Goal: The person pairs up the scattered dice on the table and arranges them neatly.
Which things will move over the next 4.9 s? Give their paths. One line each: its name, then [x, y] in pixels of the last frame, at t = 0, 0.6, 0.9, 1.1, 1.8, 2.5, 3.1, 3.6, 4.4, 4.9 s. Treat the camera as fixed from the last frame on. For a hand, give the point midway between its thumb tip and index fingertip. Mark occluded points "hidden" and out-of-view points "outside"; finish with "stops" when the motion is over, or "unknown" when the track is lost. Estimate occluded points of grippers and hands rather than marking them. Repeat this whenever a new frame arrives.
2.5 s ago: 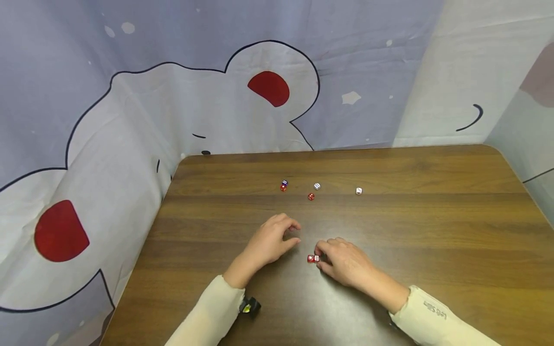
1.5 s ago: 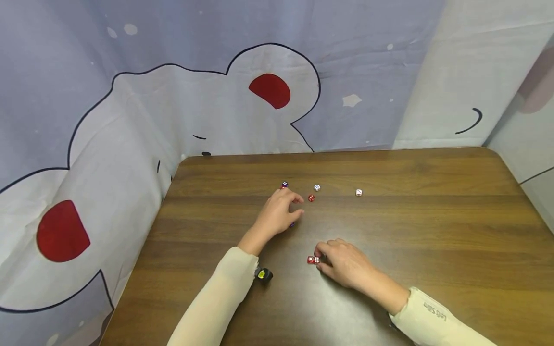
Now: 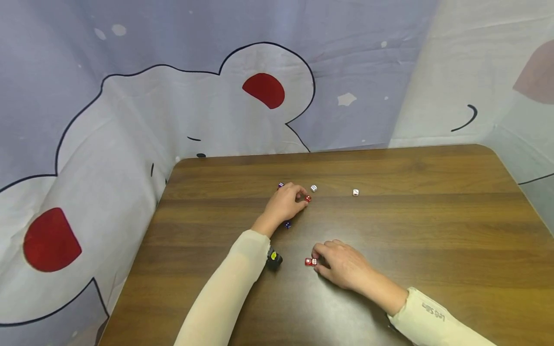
red die: [308, 199] [308, 198] [308, 198] [309, 199] [308, 201] [307, 202] [305, 208] [305, 212] [303, 220] [304, 222]
left hand: [304, 198] [305, 199] [305, 199] [306, 200] [306, 202] [304, 203] [303, 209] [302, 214] [301, 220] [301, 224]

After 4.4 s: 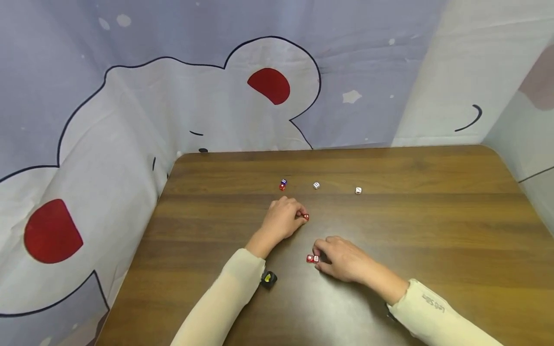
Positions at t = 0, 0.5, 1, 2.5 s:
red die: [306, 217] [306, 220] [307, 226] [307, 235]
left hand: [303, 217] [303, 221] [303, 226] [304, 236]

